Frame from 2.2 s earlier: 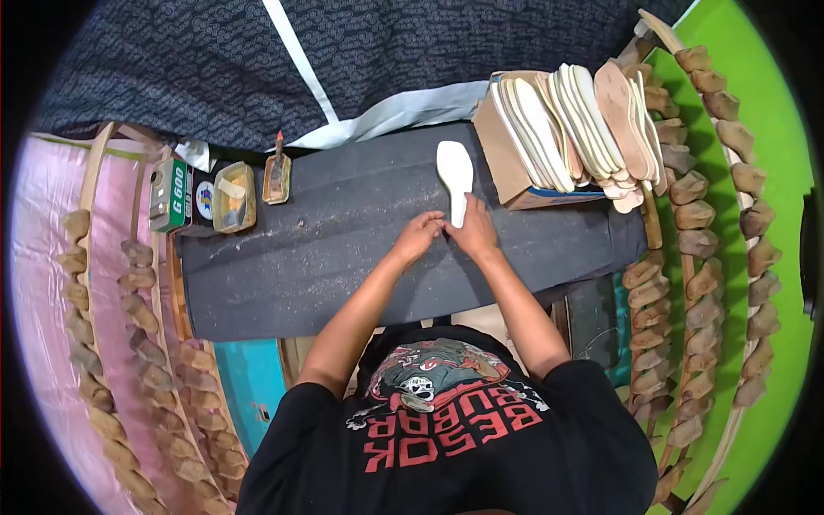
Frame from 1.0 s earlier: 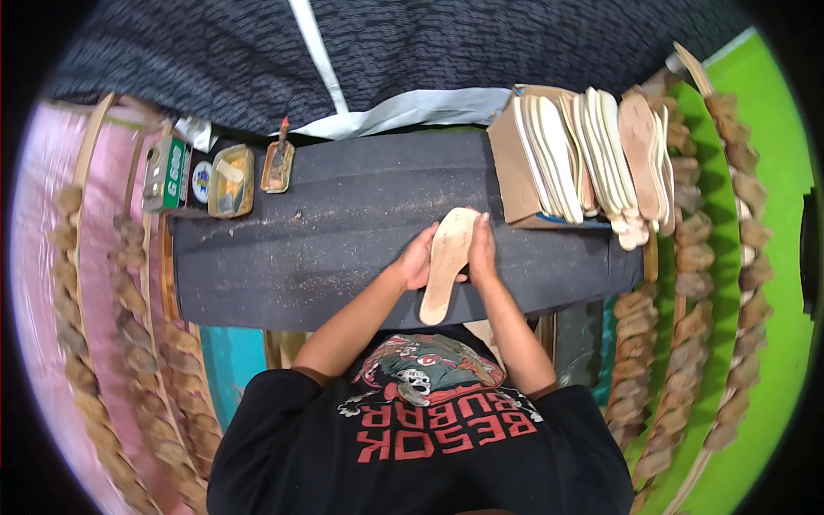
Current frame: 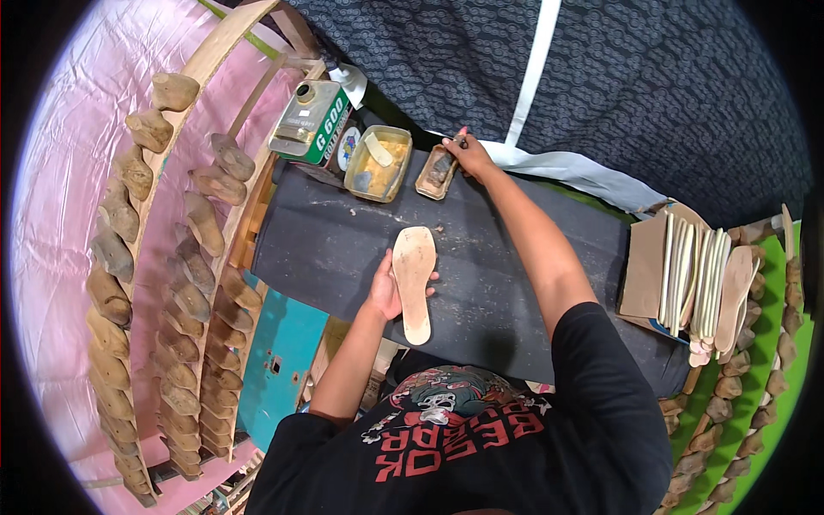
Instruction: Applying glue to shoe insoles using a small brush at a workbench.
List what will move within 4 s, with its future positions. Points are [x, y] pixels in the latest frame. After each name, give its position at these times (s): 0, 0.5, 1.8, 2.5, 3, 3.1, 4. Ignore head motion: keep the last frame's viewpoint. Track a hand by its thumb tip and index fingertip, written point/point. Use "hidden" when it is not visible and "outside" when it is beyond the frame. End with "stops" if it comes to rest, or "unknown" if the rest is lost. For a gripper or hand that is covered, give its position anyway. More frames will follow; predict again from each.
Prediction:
pale tan insole with white back: [413, 281] [414, 262] [423, 255] [427, 261] stops
red-handled glue brush: [451, 152] [456, 152] [440, 183] [447, 180] [438, 188] [442, 173] [486, 162]
left hand: [389, 247]/[425, 247] [393, 228]/[428, 231] [404, 215]/[438, 224] [409, 224]/[442, 233] stops
right hand: [443, 142]/[458, 143] [461, 142]/[460, 151] [441, 185]/[445, 182] [448, 188]/[452, 184] [437, 191]/[442, 187] [438, 177]/[444, 174] [509, 150]/[499, 157]

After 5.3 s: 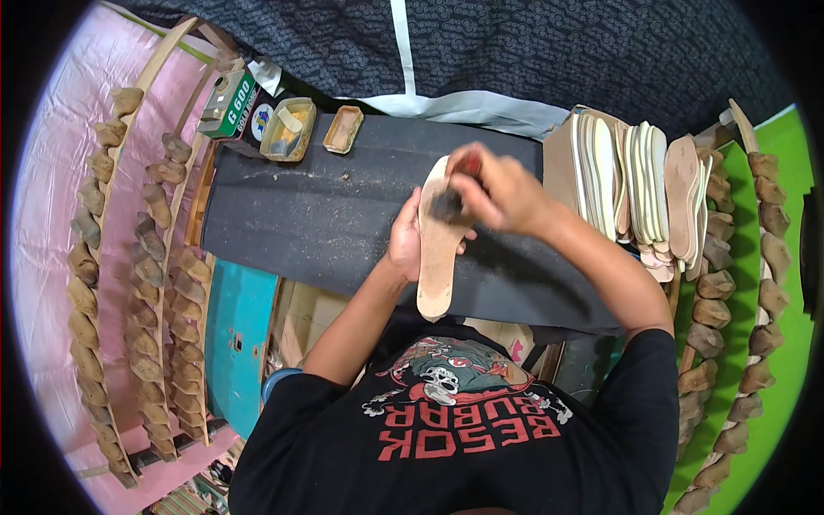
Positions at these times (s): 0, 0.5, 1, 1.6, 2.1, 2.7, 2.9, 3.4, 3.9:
pale tan insole with white back: [439, 241] [410, 214] [394, 198] [400, 198] [407, 202] [430, 186] [428, 180] [431, 176] [407, 163]
red-handled glue brush: [458, 184] [423, 202] [396, 180] [397, 182] [381, 224] [441, 154] [438, 191] [427, 202] [384, 213]
left hand: [415, 188]/[463, 194] [384, 167]/[432, 174] [370, 156]/[416, 163] [381, 151]/[427, 168] [388, 158]/[433, 171] [397, 156]/[444, 168] [398, 149]/[451, 156] [401, 148]/[449, 151] [375, 137]/[425, 138]
right hand: [455, 186]/[456, 171] [419, 211]/[419, 191] [399, 183]/[400, 164] [400, 188]/[396, 168] [389, 229]/[384, 214] [445, 174]/[444, 155] [446, 219]/[440, 194] [430, 227]/[441, 214] [392, 238]/[390, 220]

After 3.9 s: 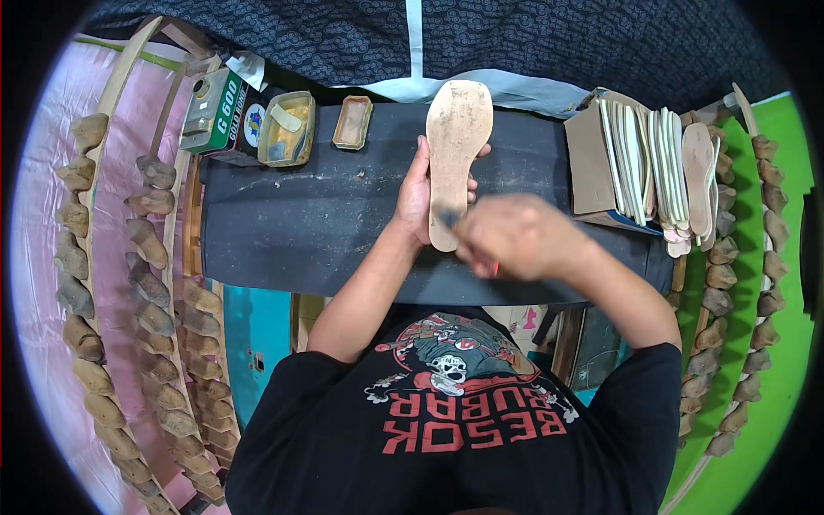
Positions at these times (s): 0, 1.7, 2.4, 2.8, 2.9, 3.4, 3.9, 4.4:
pale tan insole with white back: [452, 162] [499, 177] [492, 199] [458, 206] [439, 204] [377, 217] [353, 227] [395, 224]
red-handled glue brush: [461, 232] [549, 200] [532, 283] [471, 198] [436, 205] [354, 92] [355, 103] [353, 106]
left hand: [414, 136]/[468, 133] [472, 146]/[518, 149] [461, 176]/[506, 170] [425, 182]/[467, 183] [410, 180]/[454, 181] [351, 200]/[390, 194] [329, 214]/[361, 204] [370, 199]/[410, 203]
right hand: [471, 257]/[472, 240] [534, 220]/[538, 208] [529, 293]/[535, 285] [476, 216]/[470, 202] [458, 226]/[454, 211] [363, 85]/[369, 90] [357, 97]/[364, 96] [429, 116]/[414, 136]

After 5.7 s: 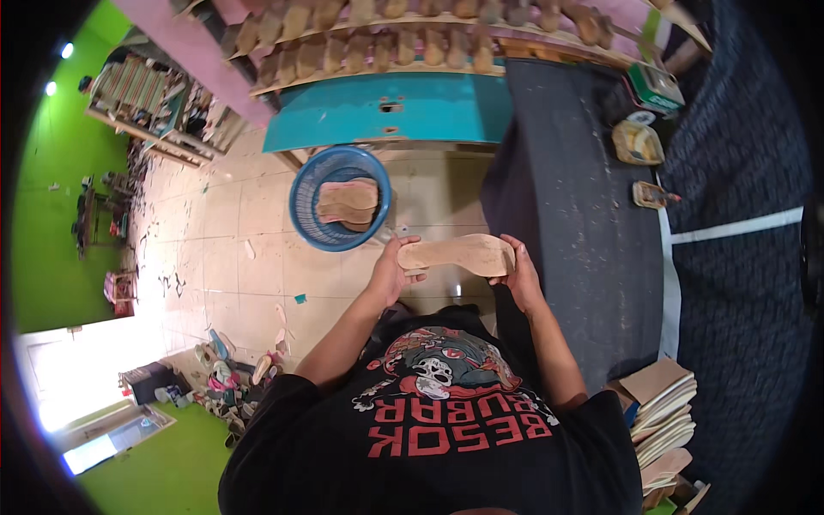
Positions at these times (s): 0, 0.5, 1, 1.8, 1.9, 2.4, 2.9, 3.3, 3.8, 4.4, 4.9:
pale tan insole with white back: [458, 254] [365, 255] [386, 264] [349, 195] [336, 186] [339, 189] [346, 183] [346, 183] [346, 183] hidden hidden
left hand: [394, 234]/[420, 241] [314, 225]/[333, 229] [338, 264]/[356, 278] [316, 180]/[328, 195] [307, 177]/[318, 191] [312, 186]/[318, 196] [334, 209]/[344, 213] [371, 238]/[367, 242] [485, 261]/[487, 261] [624, 309]/[616, 319] [668, 382]/[662, 379]
right hand: [525, 243]/[502, 237] [414, 252]/[409, 252] [406, 236]/[411, 242] [366, 175]/[374, 179] [354, 170]/[363, 175] [362, 176]/[364, 179] [411, 254]/[409, 254] [444, 313]/[445, 320] [473, 333]/[473, 334] [516, 374]/[507, 368] [662, 413]/[666, 417]

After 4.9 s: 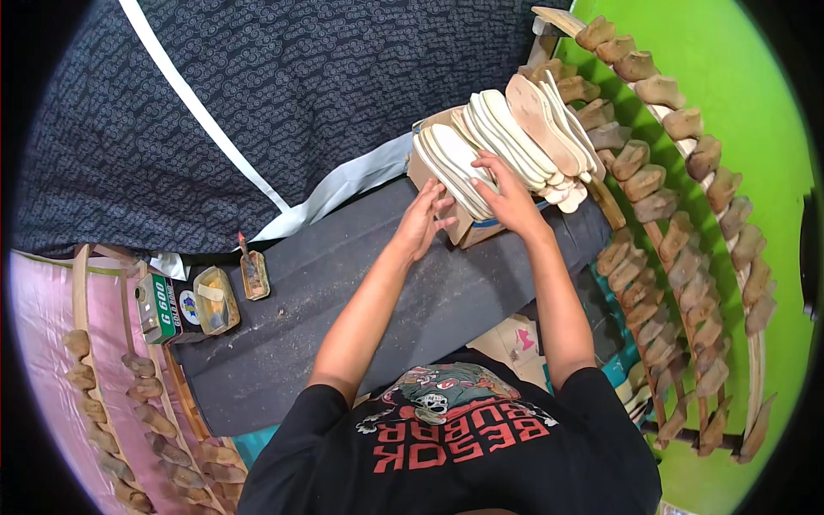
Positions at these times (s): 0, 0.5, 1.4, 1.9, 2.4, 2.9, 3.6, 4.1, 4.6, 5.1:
red-handled glue brush: [249, 261] [249, 261] [249, 261] [249, 261] [249, 261] [249, 261] [249, 261] [249, 261] [250, 256] [234, 271]
small stack of white insoles: [455, 169] [438, 162] [405, 218] [418, 217] stops
tan insole with dark marks and white back: hidden hidden [405, 209] [412, 208] [392, 262] [353, 287] [318, 338] [296, 360] [286, 354] [281, 343]
left hand: [435, 187]/[436, 179] [451, 181]/[424, 168] [405, 226]/[406, 235] [402, 220]/[388, 210] [365, 257]/[371, 237] [324, 281]/[349, 262] [293, 333]/[321, 322] [276, 360]/[296, 347] [270, 357]/[284, 342] [265, 346]/[278, 333]
right hand: [476, 182]/[479, 166] [454, 201]/[460, 158] [424, 250]/[416, 225] [425, 239]/[421, 217] [408, 271]/[395, 263] [380, 258]/[381, 247] [324, 309]/[321, 293] [278, 251]/[281, 243] [252, 245]/[257, 241] [250, 260]/[249, 253]

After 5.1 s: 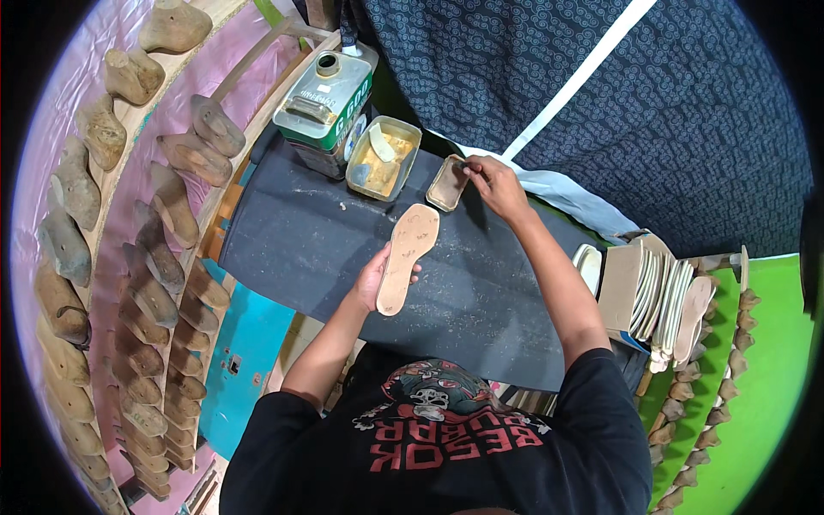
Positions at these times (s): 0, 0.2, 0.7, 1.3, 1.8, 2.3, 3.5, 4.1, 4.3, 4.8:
red-handled glue brush: [467, 171] [466, 175] [460, 164] [460, 170] [497, 221] [524, 248] [453, 338] [463, 323] [519, 246] [542, 222]
tan insole with dark marks and white back: [407, 256] [411, 255] [413, 251] [410, 252] [428, 261] [449, 263] [461, 265] [460, 255] [463, 260] [467, 262]
left hand: [387, 243]/[413, 245] [391, 241]/[416, 243] [394, 238]/[417, 239] [393, 238]/[415, 238] [403, 245]/[434, 258] [420, 248]/[455, 258] [436, 251]/[472, 263] [433, 240]/[466, 251] [440, 243]/[471, 253] [443, 247]/[473, 259]
right hand: [471, 171]/[472, 162] [467, 178]/[469, 173] [458, 163]/[462, 161] [461, 171]/[465, 170] [496, 228]/[501, 218] [503, 256]/[516, 245] [455, 343]/[454, 336] [461, 329]/[467, 316] [500, 253]/[512, 244] [519, 228]/[529, 216]

